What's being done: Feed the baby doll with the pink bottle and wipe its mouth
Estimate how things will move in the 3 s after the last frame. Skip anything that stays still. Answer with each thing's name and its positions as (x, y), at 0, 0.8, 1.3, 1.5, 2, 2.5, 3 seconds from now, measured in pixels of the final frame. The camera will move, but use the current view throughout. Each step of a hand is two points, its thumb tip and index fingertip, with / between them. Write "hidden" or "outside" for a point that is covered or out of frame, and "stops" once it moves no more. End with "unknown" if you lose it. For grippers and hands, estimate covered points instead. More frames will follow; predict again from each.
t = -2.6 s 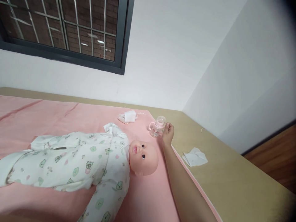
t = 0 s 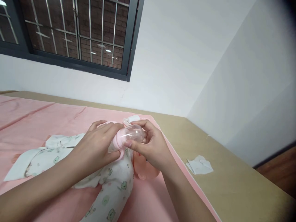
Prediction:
pink baby bottle: (112, 142) (91, 117) (85, 119) (84, 120) (83, 121) stops
clear bottle cap: (134, 134) (157, 136) (154, 136) stops
left hand: (115, 145)/(124, 132) (96, 120)/(92, 113) (89, 120)/(85, 116) (86, 122)/(80, 117) (83, 126)/(79, 120) (83, 125)/(78, 118) (83, 118)/(72, 107)
right hand: (123, 144)/(131, 125) (155, 137)/(158, 131) (156, 132)/(158, 131) stops

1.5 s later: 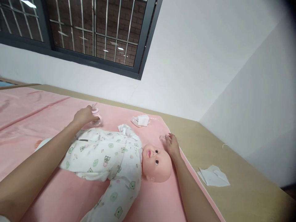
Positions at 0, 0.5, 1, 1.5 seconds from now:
left hand: (98, 118)/(92, 112) (95, 121)/(91, 115) (95, 120)/(90, 113) (95, 114)/(86, 102)

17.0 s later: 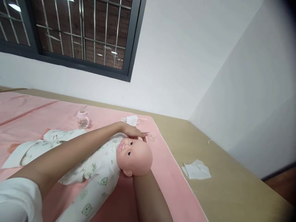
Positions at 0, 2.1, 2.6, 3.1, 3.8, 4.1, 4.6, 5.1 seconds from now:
baby doll in white pajamas: (90, 162) (83, 151) stops
white tissue: (132, 120) (132, 120) (132, 120) (134, 125) (119, 138) (121, 135) (120, 154) (121, 159)

